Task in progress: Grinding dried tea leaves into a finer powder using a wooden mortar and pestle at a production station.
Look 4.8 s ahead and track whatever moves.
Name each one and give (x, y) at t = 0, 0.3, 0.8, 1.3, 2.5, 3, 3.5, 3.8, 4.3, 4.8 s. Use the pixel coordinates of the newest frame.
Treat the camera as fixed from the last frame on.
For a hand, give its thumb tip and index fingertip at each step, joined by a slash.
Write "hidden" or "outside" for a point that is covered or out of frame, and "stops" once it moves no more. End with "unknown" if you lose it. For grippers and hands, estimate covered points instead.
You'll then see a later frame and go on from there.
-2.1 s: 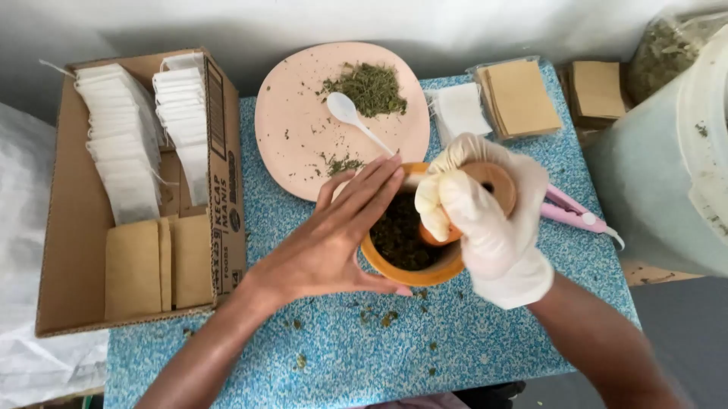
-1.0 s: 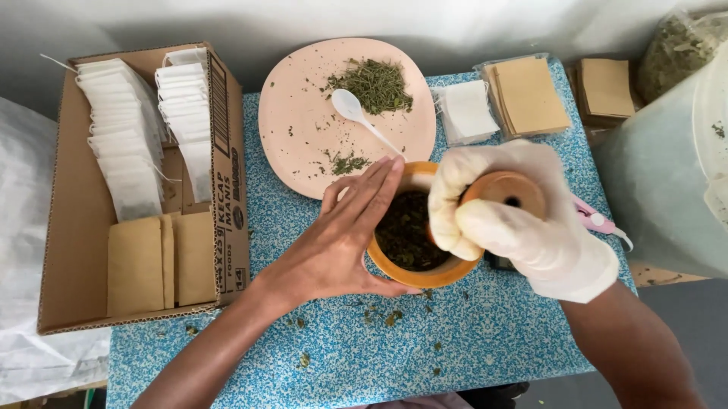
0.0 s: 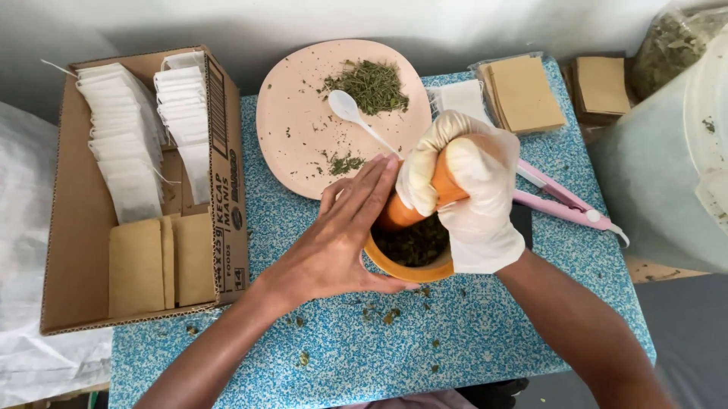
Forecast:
wooden pestle: (432, 185) (472, 215) (440, 199) (456, 199) (434, 166) (442, 191) (431, 181) (481, 201) (439, 177) (448, 199)
right hand: (447, 147)/(432, 172) (490, 208)/(458, 225) (433, 166)/(416, 202) (494, 179)/(438, 194) (471, 86)/(439, 134) (406, 170)/(413, 213) (456, 94)/(435, 143) (469, 168)/(446, 201) (487, 88)/(460, 125) (447, 178)/(426, 182)

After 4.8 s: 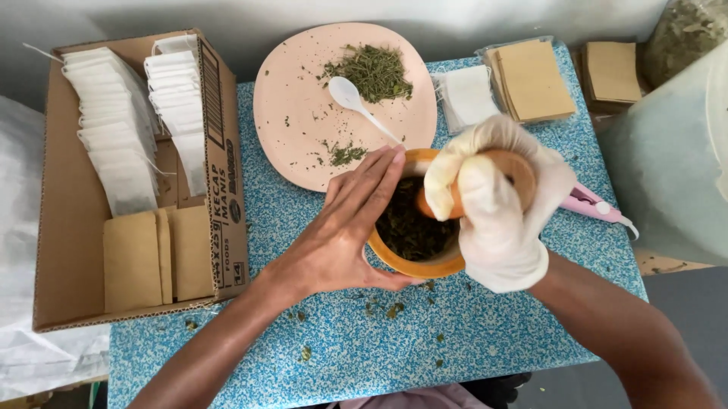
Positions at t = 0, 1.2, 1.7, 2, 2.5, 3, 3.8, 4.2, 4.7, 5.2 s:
wooden pestle: (464, 192) (449, 159) (467, 175) (454, 186) (445, 173) (489, 184) (461, 182) (465, 171) (468, 165) (461, 168)
right hand: (466, 170)/(438, 173) (500, 41)/(466, 105) (464, 129)/(458, 186) (426, 145)/(437, 182) (486, 89)/(451, 124) (524, 158)/(483, 153) (518, 126)/(472, 153) (526, 113)/(466, 146) (560, 81)/(501, 117) (429, 128)/(425, 182)

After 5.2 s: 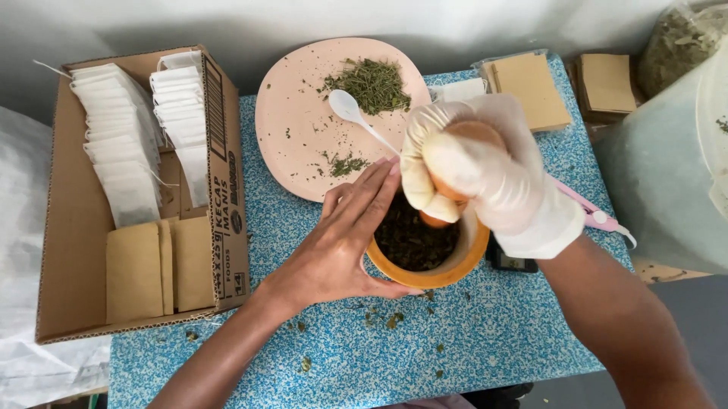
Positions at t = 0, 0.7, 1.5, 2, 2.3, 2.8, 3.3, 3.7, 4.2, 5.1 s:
wooden pestle: (453, 184) (452, 181) (441, 196) (417, 203) (430, 179) (474, 194) (468, 183) (476, 171) (474, 183) (466, 180)
right hand: (420, 147)/(419, 196) (526, 97)/(459, 145) (412, 116)/(424, 179) (383, 186)/(379, 205) (462, 99)/(430, 168) (504, 155)/(462, 171) (533, 78)/(492, 129) (550, 102)/(477, 149) (508, 109)/(473, 167) (534, 122)/(462, 167)

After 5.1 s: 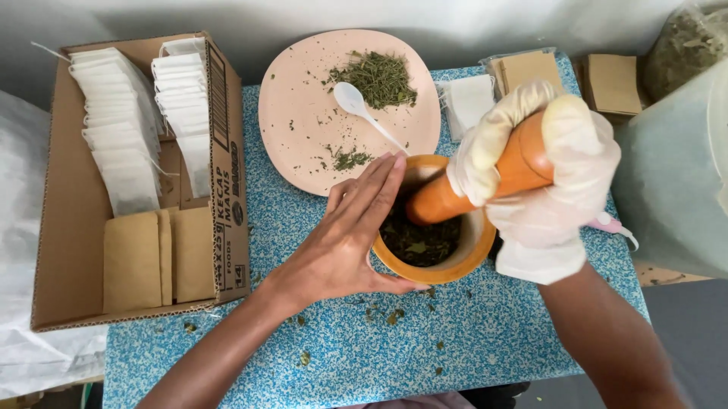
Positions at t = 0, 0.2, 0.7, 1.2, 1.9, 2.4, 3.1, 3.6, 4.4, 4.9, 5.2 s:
wooden pestle: (482, 177) (485, 209) (459, 181) (458, 206) (464, 212) (468, 216) (454, 190) (465, 236) (456, 194) (471, 221) (456, 229)
right hand: (559, 118)/(477, 164) (567, 162)/(485, 220) (476, 146)/(443, 168) (495, 150)/(458, 199) (486, 158)/(463, 229) (488, 200)/(441, 211) (516, 118)/(472, 152) (482, 204)/(444, 207) (498, 165)/(441, 182) (530, 164)/(466, 210) (481, 219)/(439, 209)

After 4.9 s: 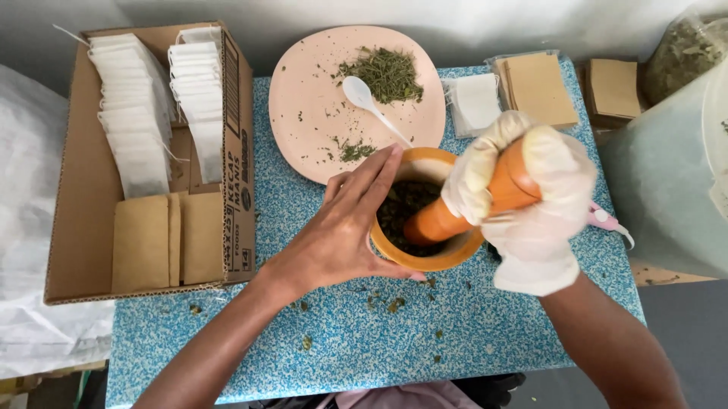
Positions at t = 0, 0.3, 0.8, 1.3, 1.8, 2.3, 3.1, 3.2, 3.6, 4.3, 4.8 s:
wooden pestle: (475, 198) (461, 204) (470, 193) (444, 175) (419, 184) (494, 167) (483, 186) (465, 188) (457, 161) (480, 167) (482, 162)
left hand: (418, 287)/(396, 150) (417, 287)/(394, 151) (417, 286)/(395, 150) (417, 287)/(394, 151) (426, 293)/(390, 161) (431, 287)/(402, 174) (430, 291)/(401, 165) (416, 292)/(407, 162) (417, 289)/(398, 158) stops
right hand: (532, 142)/(470, 190) (486, 189)/(445, 189) (498, 117)/(469, 163) (471, 101)/(443, 139) (446, 113)/(423, 129) (589, 123)/(497, 154) (509, 154)/(465, 165) (500, 152)/(458, 158) (524, 68)/(474, 122) (551, 107)/(504, 132) (563, 92)/(506, 117)

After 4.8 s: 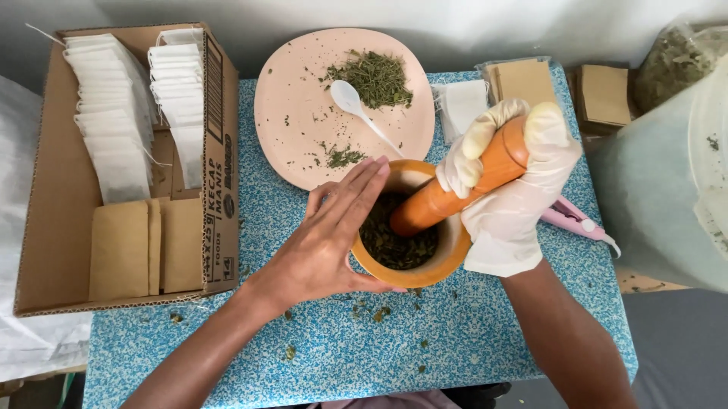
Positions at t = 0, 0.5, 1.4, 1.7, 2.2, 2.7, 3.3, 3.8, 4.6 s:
wooden pestle: (464, 182) (459, 187) (416, 206) (441, 190) (423, 200) (466, 220) (474, 226) (460, 211) (455, 218)
left hand: (399, 300)/(383, 172) (398, 299)/(381, 171) (399, 300)/(380, 173) (399, 299)/(382, 172) (415, 302)/(377, 179) (394, 303)/(386, 168) (396, 305)/(388, 171) stops
right hand: (546, 114)/(489, 136) (524, 93)/(488, 116) (460, 147)/(422, 161) (456, 150)/(424, 174) (433, 154)/(412, 182) (511, 186)/(456, 209) (524, 169)/(476, 181) (502, 177)/(453, 193) (509, 175)/(453, 193)

